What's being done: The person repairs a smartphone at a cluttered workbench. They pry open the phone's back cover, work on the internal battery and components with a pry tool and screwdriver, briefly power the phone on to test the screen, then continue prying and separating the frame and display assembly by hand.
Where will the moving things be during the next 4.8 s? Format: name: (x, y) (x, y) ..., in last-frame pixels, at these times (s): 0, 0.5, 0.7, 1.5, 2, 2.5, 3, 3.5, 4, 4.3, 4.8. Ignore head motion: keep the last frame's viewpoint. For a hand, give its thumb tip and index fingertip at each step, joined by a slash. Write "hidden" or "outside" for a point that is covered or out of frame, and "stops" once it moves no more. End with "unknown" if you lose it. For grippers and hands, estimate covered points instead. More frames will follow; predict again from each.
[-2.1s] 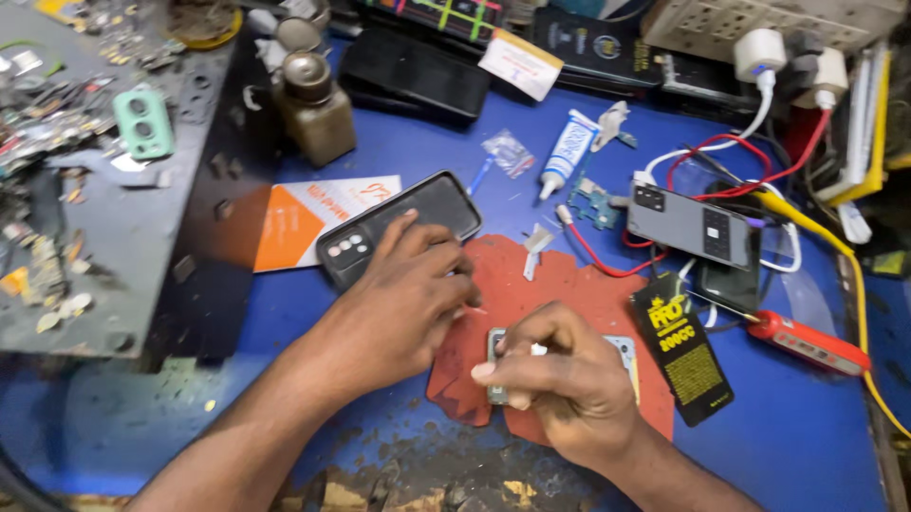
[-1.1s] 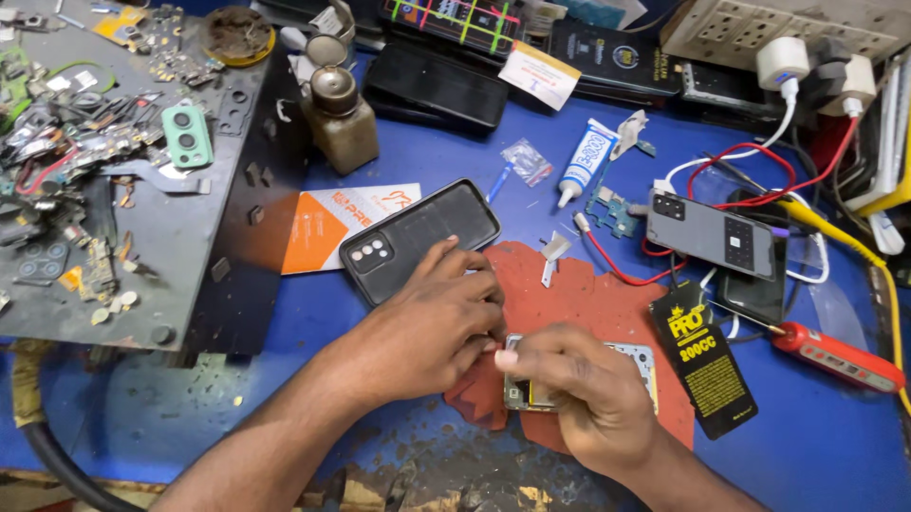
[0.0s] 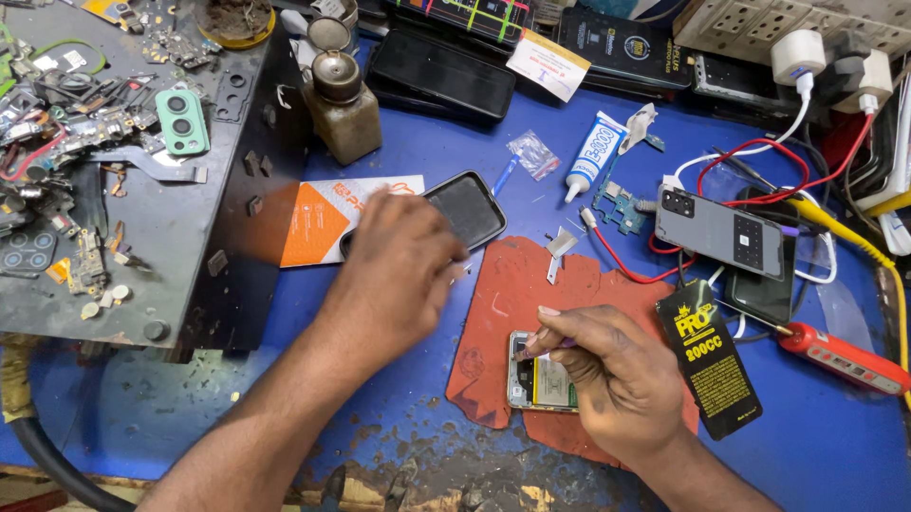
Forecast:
purple precision screwdriver: (552, 347) hidden hidden hidden (514, 349) (515, 350) (555, 319) (520, 326) hidden hidden hidden
left hand: (459, 275)/(458, 259) (503, 388)/(506, 329) (498, 385)/(506, 330) (472, 340)/(482, 320) (470, 341)/(479, 326) (475, 343)/(484, 328) (463, 303)/(469, 286) (439, 253)/(439, 238) (501, 367)/(502, 318) (499, 364)/(498, 318) (460, 305)/(468, 296)
right hand: (558, 353)/(543, 316) (517, 374)/(500, 365) (511, 366)/(488, 356) (539, 356)/(506, 339) (546, 355)/(508, 334) (537, 359)/(511, 329) (562, 317)/(557, 275) (548, 333)/(520, 298) (533, 328)/(504, 317) (539, 323)/(507, 306) (537, 320)/(507, 303)

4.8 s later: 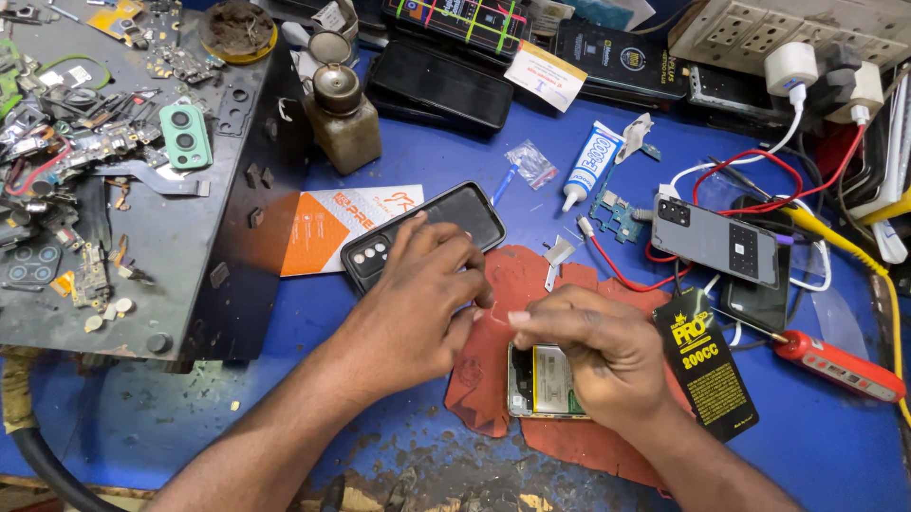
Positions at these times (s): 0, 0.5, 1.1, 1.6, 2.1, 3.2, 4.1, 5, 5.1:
purple precision screwdriver: hidden (526, 335) (525, 339) (570, 335) (557, 341) (545, 336) (541, 340) (744, 348) (746, 356)
left hand: (470, 318)/(478, 309) (477, 331)/(487, 321) (483, 342)/(491, 332) (462, 282)/(460, 271) (448, 266)/(440, 247) (508, 374)/(501, 346) (505, 371)/(501, 346) (423, 220)/(428, 209) (445, 244)/(449, 224)
right hand: (548, 334)/(519, 317) (529, 348)/(516, 316) (550, 343)/(522, 308) (568, 336)/(570, 292) (554, 342)/(554, 309) (567, 337)/(537, 316) (569, 348)/(539, 309) (740, 342)/(790, 316) (752, 359)/(799, 320)

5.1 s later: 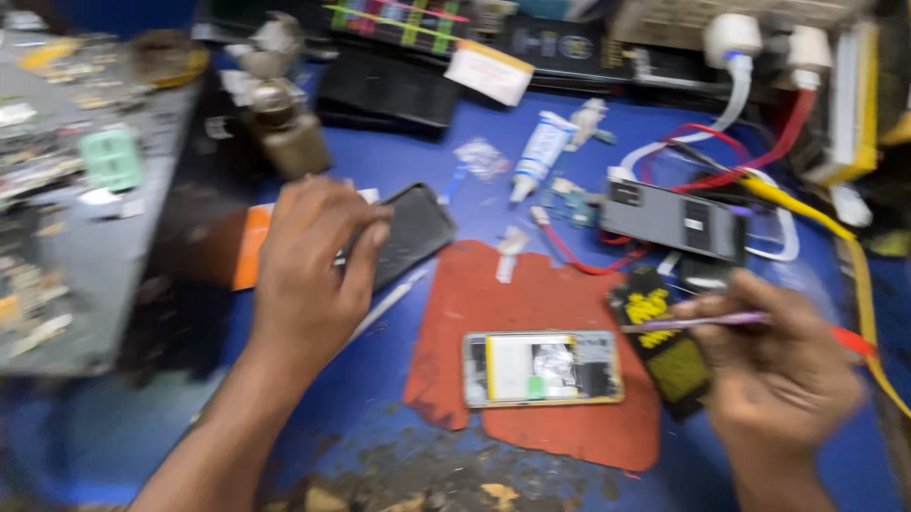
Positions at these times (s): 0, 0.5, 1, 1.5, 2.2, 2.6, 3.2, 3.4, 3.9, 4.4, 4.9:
purple precision screwdriver: (697, 323) (623, 326) (603, 332) (589, 328) (590, 325) (590, 328) (616, 332) (637, 318) (613, 327) (619, 322) (620, 318)
left hand: (388, 237)/(389, 218) (541, 415)/(551, 323) (532, 415)/(551, 328) (538, 410)/(547, 322) (553, 325)/(558, 308) (553, 341)/(555, 331) (569, 349)/(570, 333) (509, 300)/(510, 293) (374, 244)/(360, 237) (384, 222)/(375, 218) (575, 461)/(592, 397)
right hand: (706, 326)/(743, 282) (625, 327)/(634, 286) (619, 333)/(610, 298) (590, 330)/(580, 308) (610, 326)/(588, 305) (606, 330)/(592, 298) (627, 336)/(633, 297) (652, 313)/(655, 274) (601, 342)/(612, 298) (629, 321)/(618, 299) (627, 327)/(614, 289)

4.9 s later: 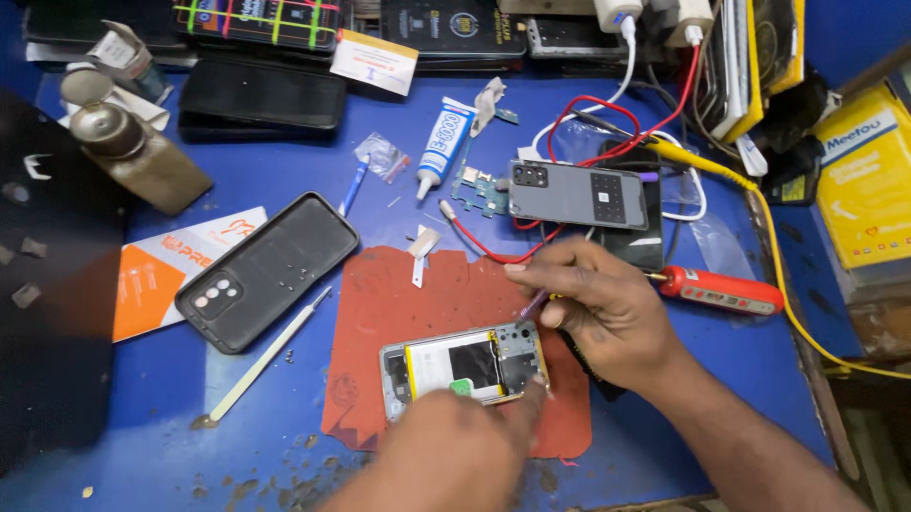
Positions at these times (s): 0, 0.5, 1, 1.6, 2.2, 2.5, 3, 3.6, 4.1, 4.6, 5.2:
purple precision screwdriver: (532, 306) (544, 300) (531, 319) (530, 313) (553, 315) (565, 314) (546, 319) (556, 317) stops
opened smartphone with exposed battery: (464, 368) (463, 370) (463, 369) (470, 372) (475, 368) (466, 369) (466, 369) (466, 369) (480, 357) (475, 368) (476, 366)
left hand: (513, 454)/(525, 386) (527, 462)/(527, 384) (532, 449)/(531, 378) (471, 312)/(457, 311) (509, 335)/(511, 322) (362, 266)/(359, 252) (275, 269)/(263, 261) (440, 323)/(439, 311) (468, 363)/(471, 326) (471, 366)/(474, 331) (472, 370)/(477, 329)
right hand: (543, 313)/(520, 278) (544, 303)/(532, 266) (545, 322)/(516, 304) (548, 311)/(517, 287) (567, 311)/(562, 277) (570, 310)/(562, 272) (552, 336)/(548, 321) (559, 320)/(549, 296) (561, 306)/(541, 293) (560, 316)/(543, 298) (564, 316)/(545, 303)

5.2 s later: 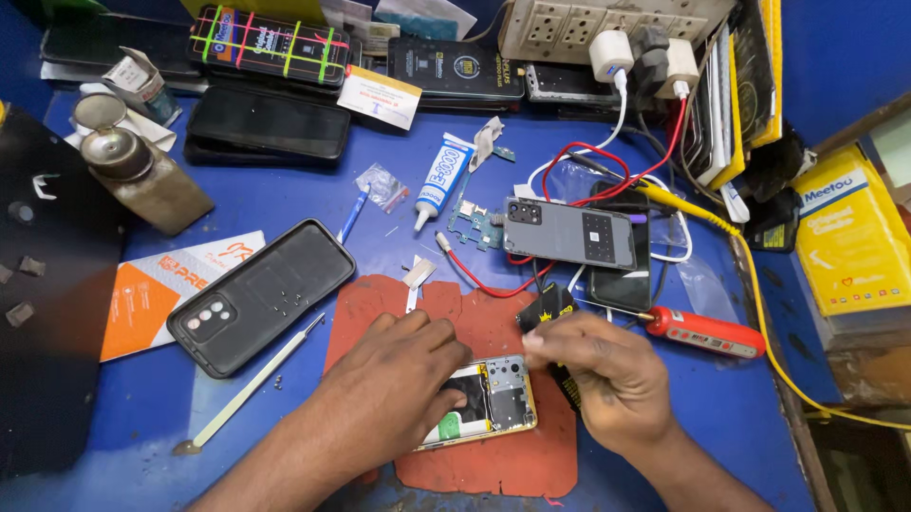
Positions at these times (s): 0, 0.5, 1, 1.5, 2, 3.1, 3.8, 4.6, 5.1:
purple precision screwdriver: (541, 359) (542, 364) (554, 367) (528, 374) hidden (528, 375) (532, 375) (533, 420) (516, 438)
left hand: (459, 407)/(465, 366) (477, 395)/(476, 362) (373, 316)/(374, 302) (305, 283)/(286, 271) (322, 270)/(316, 264) (457, 371)/(462, 362) (478, 384)/(481, 373) (295, 268)/(291, 259) (256, 295)/(232, 276)
right hand: (550, 357)/(532, 346) (567, 365)/(550, 337) (557, 363)/(557, 329) (548, 373)/(533, 365) (548, 372)/(526, 365) (538, 373)/(528, 361) (547, 376)/(532, 353) (543, 420)/(541, 386) (513, 464)/(509, 461)

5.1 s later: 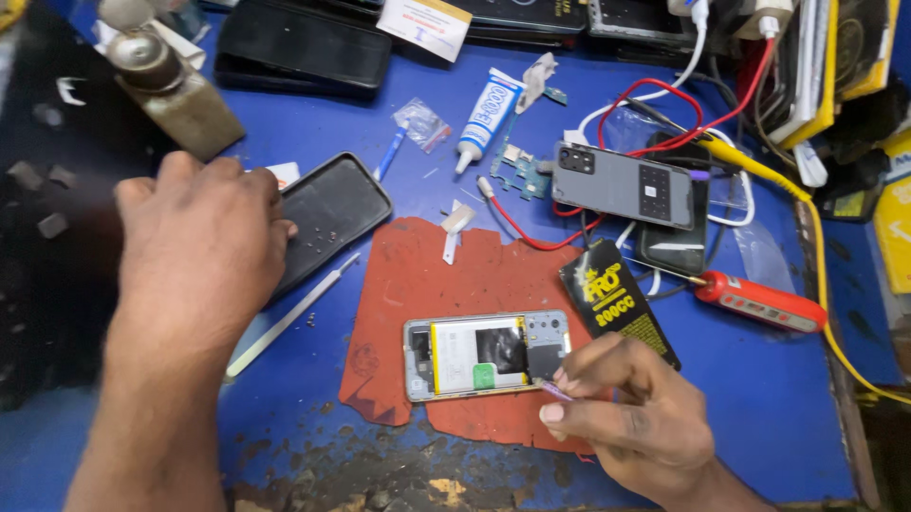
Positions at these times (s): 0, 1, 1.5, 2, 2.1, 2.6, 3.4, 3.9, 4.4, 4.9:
purple precision screwdriver: (557, 391) hidden hidden (558, 383) (559, 387) (605, 382) (585, 387) stops
left hand: (289, 228)/(265, 207) (499, 370)/(507, 363) (500, 375)/(506, 366) (507, 385)/(515, 371) (522, 400)/(527, 385) (345, 239)/(352, 227) (375, 260)/(386, 249) (490, 383)/(506, 380) stops
right hand: (550, 417)/(551, 412) (575, 378)/(556, 373) (571, 381)/(555, 370) (589, 390)/(569, 365) (593, 397)/(587, 370) (614, 379)/(627, 344) (594, 400)/(596, 398) (593, 397)/(596, 376) (602, 390)/(593, 379) (600, 394)/(603, 373)

